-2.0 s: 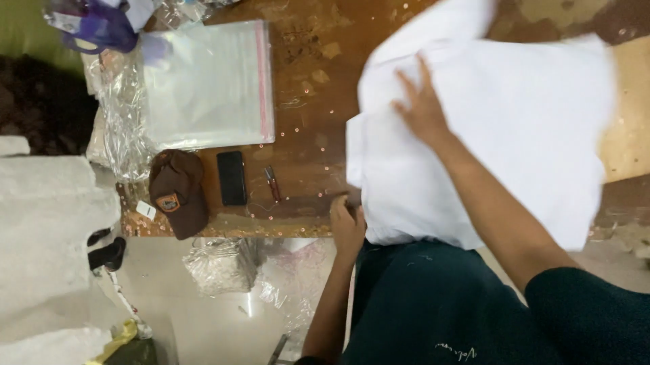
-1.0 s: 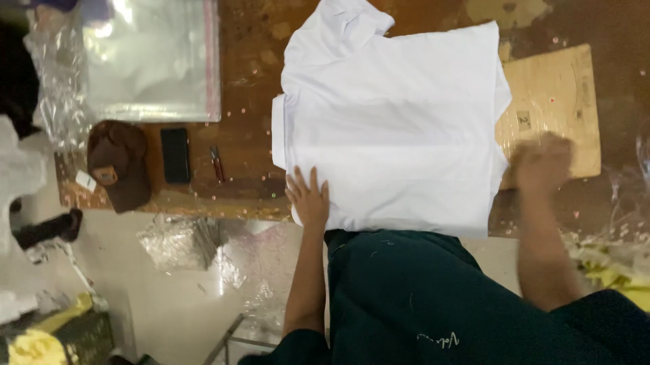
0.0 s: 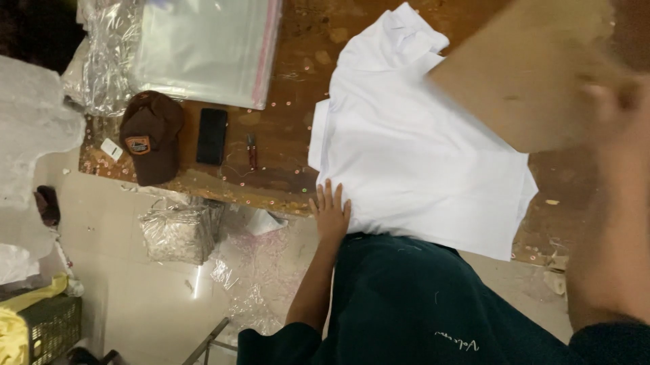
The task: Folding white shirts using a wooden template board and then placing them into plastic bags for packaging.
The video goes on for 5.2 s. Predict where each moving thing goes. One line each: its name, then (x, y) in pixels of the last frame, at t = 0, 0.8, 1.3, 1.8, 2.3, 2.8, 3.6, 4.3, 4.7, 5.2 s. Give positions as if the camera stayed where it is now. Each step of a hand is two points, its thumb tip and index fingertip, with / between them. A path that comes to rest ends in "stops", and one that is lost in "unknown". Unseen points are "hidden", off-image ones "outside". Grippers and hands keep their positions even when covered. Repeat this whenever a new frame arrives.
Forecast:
white collared shirt: (421, 152) (421, 152) (421, 152) (421, 152) (421, 152) (421, 152) (451, 145) (463, 129) (451, 115) (454, 93)
wooden template board: (517, 133) (384, 111) (362, 139) (361, 141) (362, 137) (364, 137) (352, 126) stops
left hand: (349, 201)/(340, 184) (295, 190)/(295, 180) (305, 173)/(297, 165) (304, 166)/(298, 158) (306, 164)/(300, 156) (304, 170)/(297, 165) (343, 220)/(340, 237) (370, 165)/(375, 162) (379, 179)/(382, 162) (382, 28)/(367, 12)

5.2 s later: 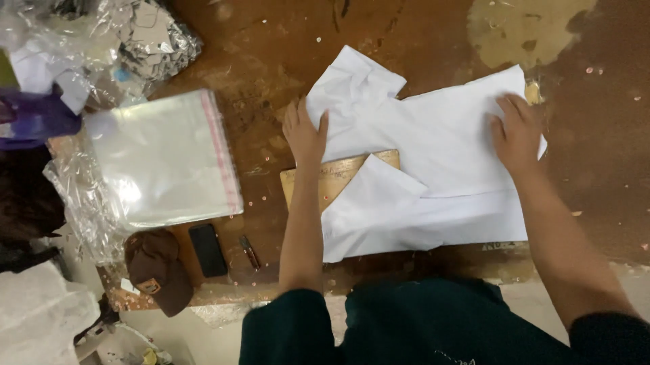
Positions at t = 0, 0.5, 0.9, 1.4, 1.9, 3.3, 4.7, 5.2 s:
white collared shirt: (427, 162) (427, 178) (426, 200) (430, 201) (433, 199) (351, 212) (383, 198) (384, 199)
wooden template board: (338, 188) (338, 188) (338, 188) (338, 188) (338, 188) (301, 201) (428, 230) (429, 233)
left hand: (325, 114)/(303, 99) (321, 161)/(322, 150) (344, 243)/(347, 236) (358, 227)/(351, 214) (362, 202)/(341, 187) (318, 274)/(327, 268) (373, 281)/(368, 272) (372, 270)/(368, 261)
right hand: (497, 119)/(498, 101) (492, 139)/(490, 134) (511, 190)/(509, 184) (505, 205)/(508, 204) (508, 184)/(523, 155) (310, 210)/(301, 185) (445, 207)/(450, 193) (450, 211)/(456, 194)

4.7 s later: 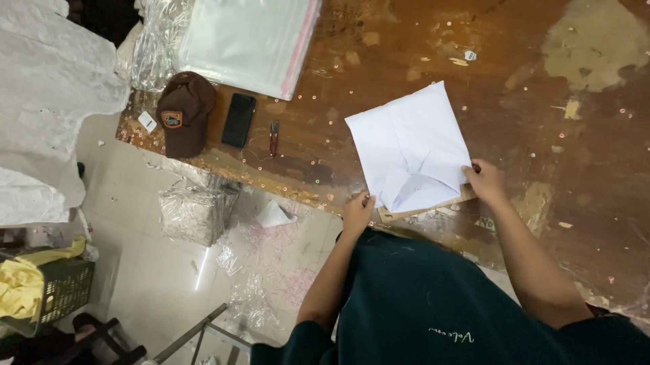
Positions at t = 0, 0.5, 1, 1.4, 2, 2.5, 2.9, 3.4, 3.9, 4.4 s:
white collared shirt: (409, 150) (411, 149) (419, 145) (421, 146) (422, 146) (408, 152) (413, 171) (406, 148) stops
wooden template board: (427, 207) (428, 207) (429, 209) (453, 232) (567, 182) (560, 132) stops
clear plastic bag: hidden hidden hidden hidden hidden hidden hidden hidden (246, 20) (287, 52)
left hand: (374, 197)/(371, 194) (377, 190)/(374, 188) (400, 135)/(400, 117) (405, 136)/(406, 116) (400, 189)/(398, 175) (398, 189)/(372, 185) (387, 199)/(371, 174) (392, 184)/(395, 174) (283, 72)/(280, 67) (320, 96)/(319, 94)
right hand: (463, 168)/(469, 163) (470, 161)/(479, 154) (437, 206)/(433, 208) (486, 260)/(481, 262) (559, 238)/(552, 243) (445, 156)/(456, 154) (440, 185)/(456, 170) (390, 152)/(400, 156) (391, 148)/(402, 155) (397, 155)/(404, 162)

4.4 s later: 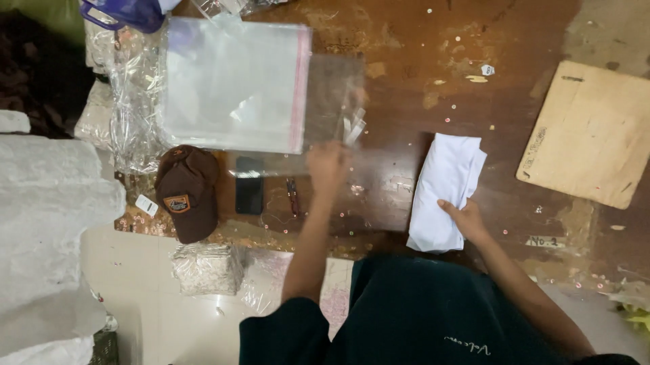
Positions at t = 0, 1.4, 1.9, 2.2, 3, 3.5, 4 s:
white collared shirt: (445, 193) (489, 243) (465, 194) (465, 173) (469, 195) (504, 156) (495, 161)
clear plastic bag: (297, 117) (455, 187) (477, 188) (490, 200) (475, 197) (511, 157) (498, 180)
left hand: (343, 155)/(342, 154) (484, 229)/(497, 219) (543, 276)/(557, 258) (572, 312)/(581, 282) (458, 249)/(428, 236) (593, 260)/(590, 227) (439, 226)/(427, 196)
right hand: (440, 200)/(445, 203) (518, 274)/(506, 261) (479, 235)/(482, 222) (467, 208)/(478, 194) (499, 239)/(517, 213) (468, 241)/(468, 235) (505, 251)/(503, 235)

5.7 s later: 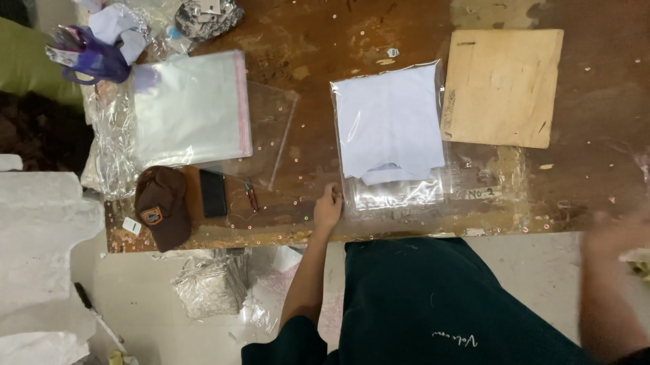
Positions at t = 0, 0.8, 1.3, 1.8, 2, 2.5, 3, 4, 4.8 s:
white collared shirt: (390, 124) (389, 137) (389, 144) (391, 149) (389, 143) (352, 190) hidden hidden hidden
clear plastic bag: (391, 140) (391, 137) (389, 144) (391, 148) (389, 143) (352, 190) hidden hidden hidden
left hand: (338, 194)/(336, 184) (347, 195)/(344, 194) (364, 190)/(363, 181) (364, 209)/(358, 186) (365, 204)/(362, 186) (392, 238)/(392, 231) (356, 230)/(360, 221) (372, 219)/(361, 198) outside
right hand: (603, 204)/(611, 192) (452, 181)/(453, 182) (425, 182)/(425, 175) (428, 202)/(438, 175) (427, 189)/(436, 170) (364, 162)/(372, 153) (462, 67)/(468, 60) (381, 228)/(378, 198) (385, 263)/(374, 246)

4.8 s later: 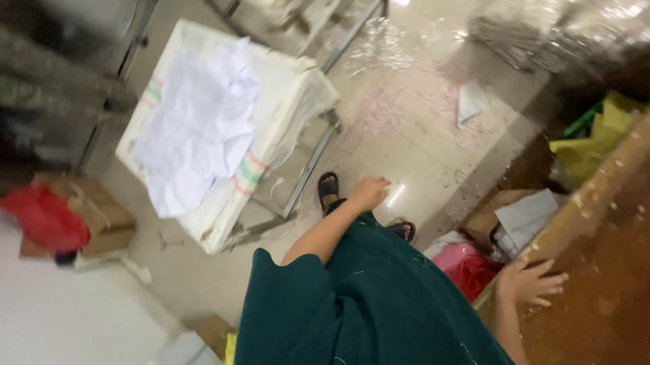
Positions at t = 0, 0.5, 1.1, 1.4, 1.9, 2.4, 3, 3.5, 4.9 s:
white collared shirt: (198, 127) (198, 127) (194, 124) (192, 123) (186, 105) (365, 94) (457, 273) (408, 356) (554, 333)
left hand: (387, 190)/(390, 182) (200, 177)/(194, 168) (187, 178)/(183, 173) (159, 168)/(168, 170) (126, 144)/(129, 137) (301, 83)/(300, 81) (519, 249)/(523, 249) (514, 355)/(505, 343) outside
right hand: (524, 256)/(552, 263) (297, 136)/(292, 127) (232, 112)/(233, 104) (237, 99)/(230, 94) (228, 67)/(227, 60) (451, 150)/(452, 150) (426, 322)/(418, 318) outside outside

